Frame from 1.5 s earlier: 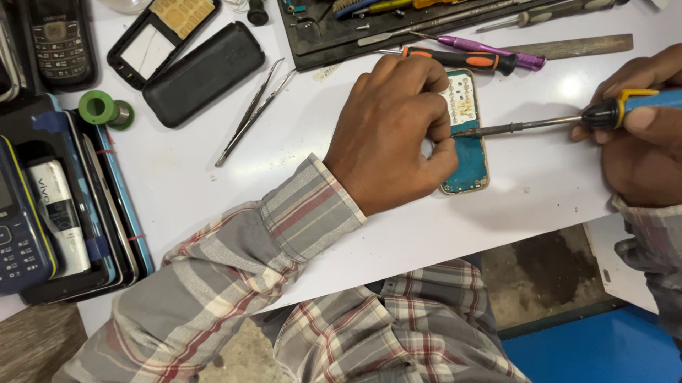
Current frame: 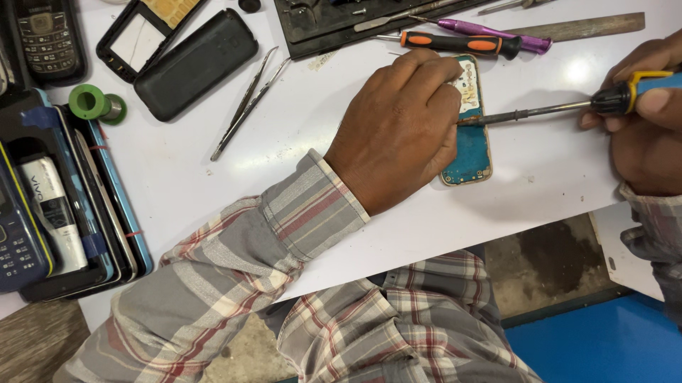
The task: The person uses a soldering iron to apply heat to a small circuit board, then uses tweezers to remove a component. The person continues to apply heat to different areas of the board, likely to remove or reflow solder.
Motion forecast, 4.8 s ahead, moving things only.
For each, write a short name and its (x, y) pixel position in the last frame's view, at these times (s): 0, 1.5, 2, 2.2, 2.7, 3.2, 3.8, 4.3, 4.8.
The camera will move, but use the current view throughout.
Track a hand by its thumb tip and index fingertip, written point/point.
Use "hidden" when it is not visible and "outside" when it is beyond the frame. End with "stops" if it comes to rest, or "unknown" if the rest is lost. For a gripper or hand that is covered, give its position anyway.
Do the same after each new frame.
left hand: (447, 128)/(446, 103) (446, 126)/(444, 102) (446, 124)/(442, 106) (439, 138)/(424, 129) (438, 128)/(443, 116) (438, 123)/(458, 107) stops

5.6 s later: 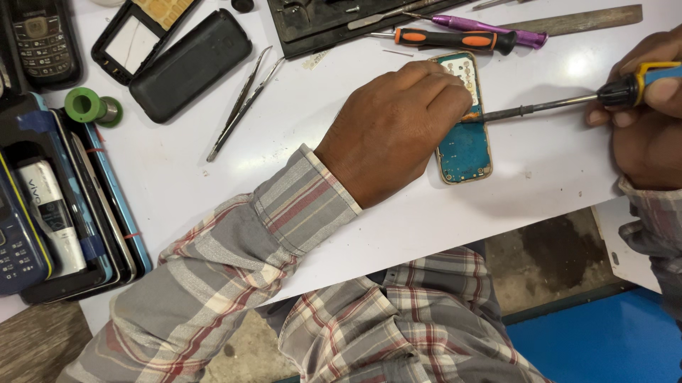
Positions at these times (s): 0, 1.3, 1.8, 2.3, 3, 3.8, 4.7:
blue and yellow soldering iron: (616, 94) (614, 92) (627, 90) (622, 92) (622, 90) (629, 89) (642, 82)
small orange flex cable strip: (468, 116) (468, 115) (466, 116) (468, 115) (467, 113) (468, 110) (384, 1)
left hand: (447, 119)/(456, 103) (443, 117)/(455, 103) (439, 119)/(454, 105) (441, 118)/(454, 103) (440, 116)/(454, 104) (444, 116)/(455, 99) (362, 14)/(367, 8)
right hand: (649, 81)/(636, 89) (648, 82)/(637, 91) (655, 80)/(643, 95) (655, 82)/(643, 90) (657, 75)/(641, 87) (660, 71)/(645, 93) (679, 72)/(658, 97)

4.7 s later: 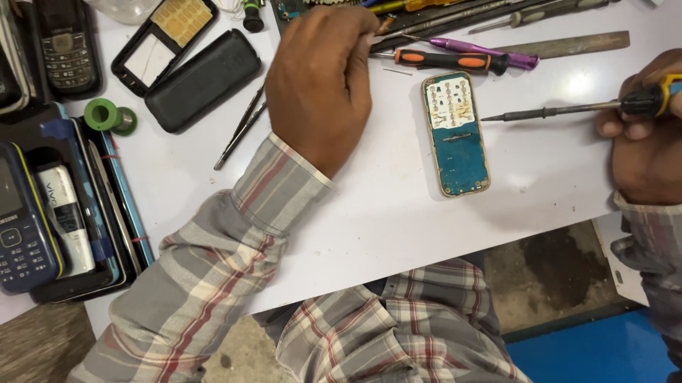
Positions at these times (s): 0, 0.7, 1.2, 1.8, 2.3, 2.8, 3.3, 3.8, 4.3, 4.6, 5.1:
blue and yellow soldering iron: (639, 102) (675, 89) (672, 88) (592, 174) (602, 212) (595, 212) (604, 216) (599, 216) (599, 213) stops
teal phone circuit board: (455, 134) (455, 134) (447, 139) (436, 118) stops
small orange flex cable strip: (386, 23) (374, 44) stops
left hand: (366, 34)/(370, 28) (390, 124)/(476, 47) (424, 151)/(459, 72) (436, 165)/(396, 112) (436, 172)/(397, 123) stops
right hand: (675, 93)/(655, 117) outside/(669, 110) outside/(679, 81) (589, 184)/(617, 163) (615, 222)/(625, 202) (603, 224)/(617, 197) (610, 240)/(622, 203) (608, 241)/(620, 202) (597, 236)/(616, 199) (589, 225)/(613, 197) (594, 218)/(607, 194)

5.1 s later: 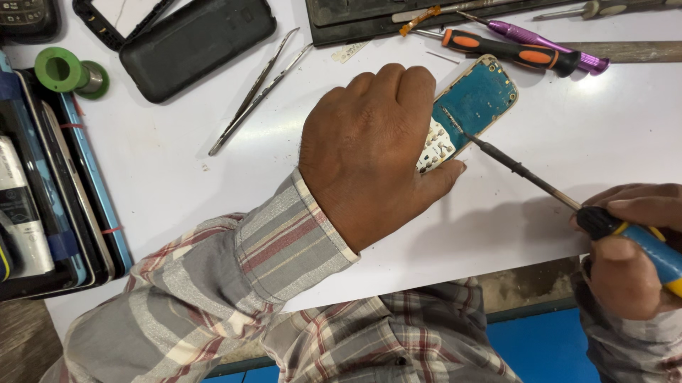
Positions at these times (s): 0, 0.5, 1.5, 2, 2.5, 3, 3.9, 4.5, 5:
blue and yellow soldering iron: (595, 220) (587, 214) (569, 207) (547, 198) (555, 197) (555, 200) (563, 200) (559, 199) (554, 199)
teal phone circuit board: (459, 116) (460, 117) (451, 119) (444, 117) stops
left hand: (452, 167)/(418, 110) (452, 167)/(419, 108) (446, 167)/(409, 116) (438, 161)/(400, 115) stops
right hand: (592, 227)/(607, 204) (592, 222)/(616, 207) (581, 212)/(596, 199) (556, 197)/(581, 182) (563, 196)/(587, 180) (563, 199)/(587, 183) (575, 197)/(587, 185) (577, 195)/(595, 177) (566, 203)/(586, 182)

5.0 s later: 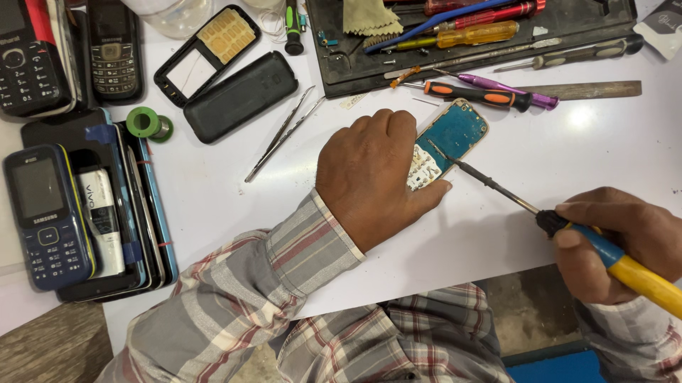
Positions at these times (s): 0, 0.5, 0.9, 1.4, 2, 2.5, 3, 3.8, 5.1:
right hand: (562, 224)/(579, 204) (560, 218)/(579, 201) (558, 217)/(575, 201) (564, 217)/(582, 199) (561, 214)/(575, 196) (562, 212)/(578, 193) (559, 209)/(570, 195) (571, 211)/(590, 198) (561, 213)/(577, 196)

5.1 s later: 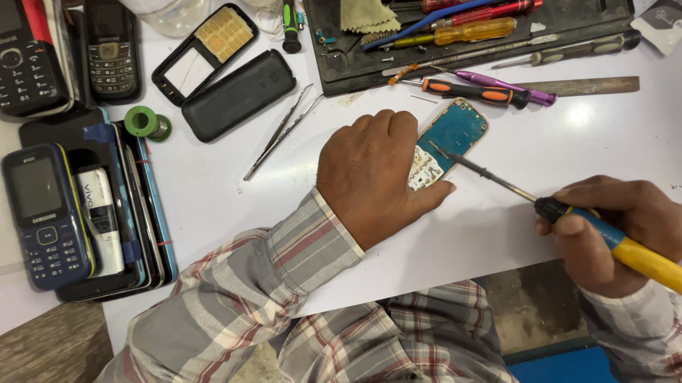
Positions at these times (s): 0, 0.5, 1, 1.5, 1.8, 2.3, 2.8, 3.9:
blue and yellow soldering iron: (550, 209) (545, 204) (544, 208) (539, 208) (534, 216) (538, 221) (559, 198) (560, 192)
teal phone circuit board: (442, 147) (443, 145) (443, 145) (443, 146) (443, 146) (443, 146) (445, 146) (436, 160)
left hand: (444, 189)/(403, 150) (445, 187)/(404, 146) (445, 187)/(405, 146) (443, 186)/(404, 147) (443, 186)/(404, 148) (444, 188)/(405, 149) (440, 181)/(411, 140) (426, 184)/(433, 128)
right hand: (560, 210)/(576, 193) (558, 204)/(571, 190) (555, 210)/(571, 195) (550, 212)/(569, 197) (540, 224)/(560, 202) (533, 229)/(558, 205) (573, 199)/(594, 186) (570, 192)/(583, 174)

